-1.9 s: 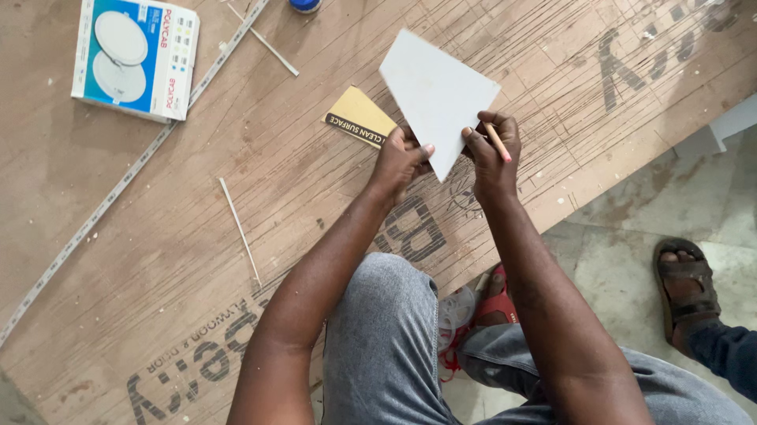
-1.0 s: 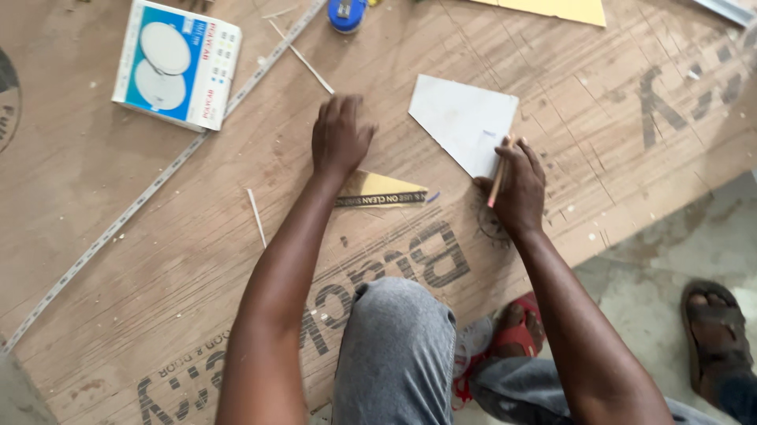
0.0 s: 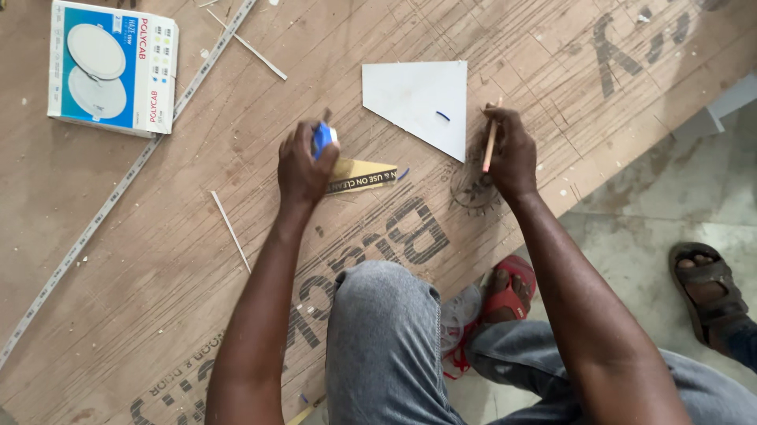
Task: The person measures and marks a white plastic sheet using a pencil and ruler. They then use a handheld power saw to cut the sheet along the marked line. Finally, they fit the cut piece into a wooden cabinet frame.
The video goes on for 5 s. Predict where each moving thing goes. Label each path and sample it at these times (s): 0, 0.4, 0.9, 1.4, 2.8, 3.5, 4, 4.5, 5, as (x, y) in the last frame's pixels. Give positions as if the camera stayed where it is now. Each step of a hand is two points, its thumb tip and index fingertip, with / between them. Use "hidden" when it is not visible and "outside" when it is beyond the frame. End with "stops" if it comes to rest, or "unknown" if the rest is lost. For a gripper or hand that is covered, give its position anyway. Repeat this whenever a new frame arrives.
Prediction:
white plastic sheet: (422, 100) (422, 100) (422, 100) (424, 101) (417, 106) (417, 105) (417, 100) (420, 99) (407, 92)
pencil with pink end: (491, 139) (454, 136) (484, 173) (468, 172) (484, 167) (488, 161) (489, 160) (491, 163) (501, 166)
blue tape measure: (323, 139) (342, 203) (369, 148) (376, 113) (358, 119) (351, 126) (342, 130) (373, 139) (367, 138)
left hand: (332, 145)/(318, 131) (355, 207)/(337, 183) (371, 155)/(370, 130) (377, 130)/(380, 75) (362, 123)/(356, 110) (367, 138)/(353, 96) (359, 135)/(340, 113) (381, 149)/(382, 116) (373, 144)/(377, 113)
right hand: (483, 135)/(492, 116) (455, 116)/(453, 111) (477, 160)/(485, 155) (463, 160)/(472, 146) (459, 161)/(478, 141) (463, 159)/(486, 137) (464, 158)/(490, 136) (468, 157)/(493, 136) (485, 154)/(501, 145)

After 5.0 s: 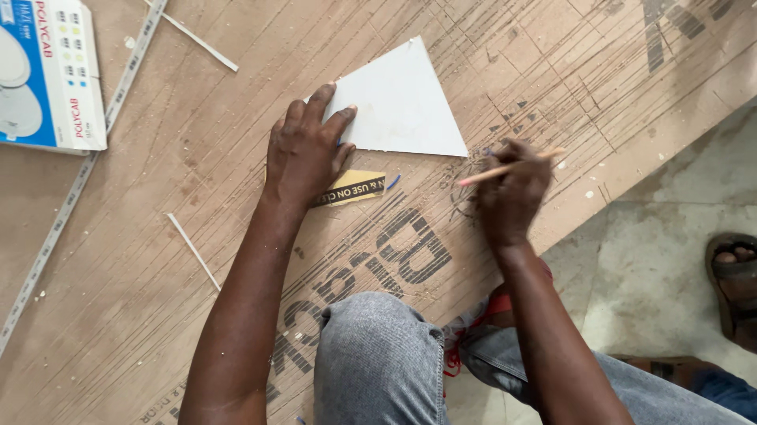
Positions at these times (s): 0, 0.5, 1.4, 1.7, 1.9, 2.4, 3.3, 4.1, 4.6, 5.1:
pencil with pink end: (509, 169) (422, 204) (447, 109) (462, 112) (522, 88) (495, 12) (497, 10) (497, 11) (526, 31) (462, 43)
blue tape measure: (338, 145) (375, 213) (385, 130) (417, 143) (357, 151) (366, 65) (383, 55) stops
left hand: (349, 150)/(350, 111) (401, 217)/(384, 170) (407, 149)/(390, 128) (442, 157)/(425, 132) (373, 154)/(366, 145) (352, 74)/(347, 72) (364, 63)/(359, 65) stops
right hand: (488, 153)/(508, 143) (410, 203)/(411, 187) (418, 134)/(430, 105) (438, 144)/(445, 110) (484, 103)/(496, 70) (474, 10)/(481, 0) (466, 11)/outside (464, 16)/outside (519, 20)/(493, 3) (432, 43)/(437, 44)

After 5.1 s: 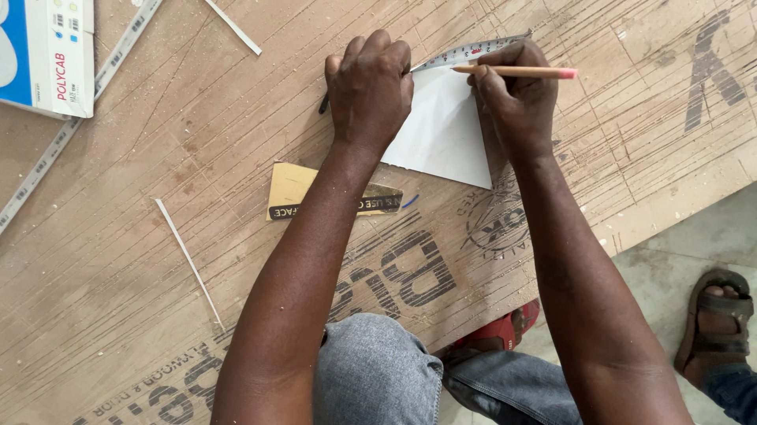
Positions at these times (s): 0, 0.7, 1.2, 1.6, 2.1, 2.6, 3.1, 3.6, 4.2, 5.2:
pencil with pink end: (516, 71) (505, 73) (505, 73) (506, 72) (507, 71) (507, 71) (507, 72) (507, 72) (536, 66) (504, 80)
right hand: (483, 64)/(488, 66) (476, 67)/(481, 65) (476, 65)/(480, 66) (477, 65)/(481, 65) (477, 64)/(480, 65) (477, 63)/(481, 67) (476, 63)/(480, 68) (477, 63)/(482, 67) (503, 63)/(498, 62) (465, 72)/(471, 71)

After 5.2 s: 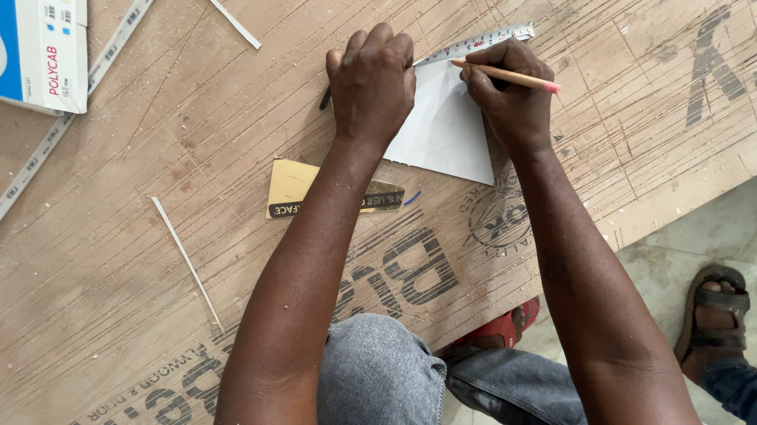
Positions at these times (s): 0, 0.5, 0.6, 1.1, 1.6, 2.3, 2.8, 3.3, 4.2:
pencil with pink end: (506, 76) (506, 76) (505, 75) (565, 134) (520, 201) (543, 204) (542, 201) (550, 202) (548, 204)
blue tape measure: (423, 61) (426, 62) (424, 62) (424, 58) (390, 148) (425, 182) (437, 180) (434, 193) (443, 181)
left hand: (405, 68)/(401, 66) (406, 66)/(402, 66) (406, 67)/(402, 67) (403, 64)/(398, 64) (408, 97)/(398, 104) (417, 177)/(415, 181) (415, 173)/(415, 184) (423, 190)/(418, 193) (423, 174)/(419, 181)
right hand: (466, 67)/(473, 67) (468, 70)/(475, 69) (467, 67)/(474, 66) (544, 106)/(548, 97) (487, 188)/(526, 168) (538, 195)/(558, 170) (534, 199)/(557, 169) (539, 196)/(565, 170) (538, 198)/(564, 171)

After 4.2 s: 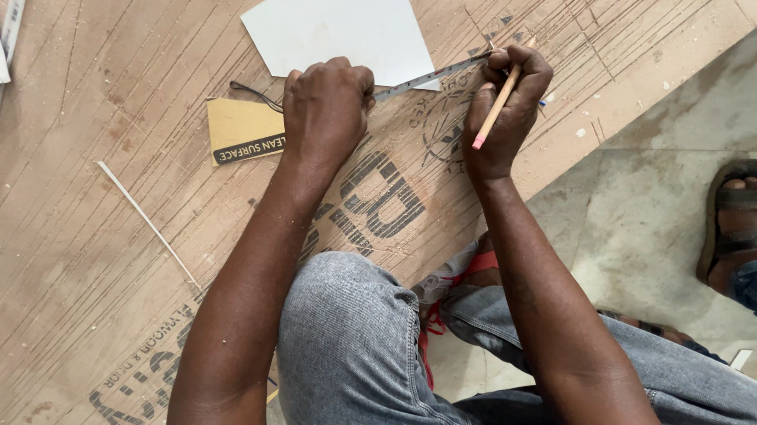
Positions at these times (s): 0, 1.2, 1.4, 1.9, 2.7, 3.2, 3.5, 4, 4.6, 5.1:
pencil with pink end: (502, 98) (504, 94) (502, 94) (500, 94) (524, 91) (475, 93) (522, 75) (514, 80) (477, 89) (474, 89)
right hand: (492, 96)/(511, 52) (492, 89)/(516, 52) (492, 88)/(515, 52) (490, 88)/(514, 51) (487, 70)/(475, 69) (438, 84)/(441, 87) (488, 61)/(488, 65) (475, 66)/(478, 71) (438, 82)/(442, 83) (435, 82)/(439, 80)

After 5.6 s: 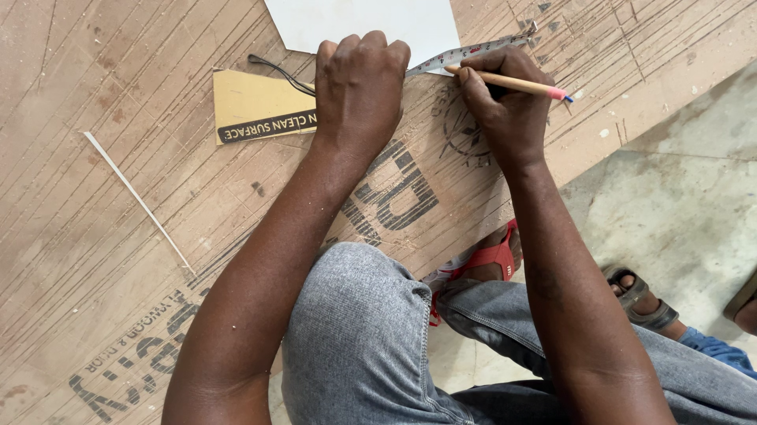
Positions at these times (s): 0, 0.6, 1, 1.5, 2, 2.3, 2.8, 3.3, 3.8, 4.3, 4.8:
pencil with pink end: (505, 81) (506, 83) (505, 82) (505, 83) (505, 83) (523, 76) (509, 78) (507, 79) (506, 81) (504, 80) (584, 70)
right hand: (467, 70)/(470, 68) (465, 70)/(469, 72) (465, 69)/(469, 71) (465, 70)/(470, 72) (466, 71)/(470, 73) (477, 67)/(478, 73) (470, 70)/(472, 71) (467, 69)/(470, 69) (466, 71)/(469, 71) (468, 70)/(470, 72) (558, 29)/(556, 16)

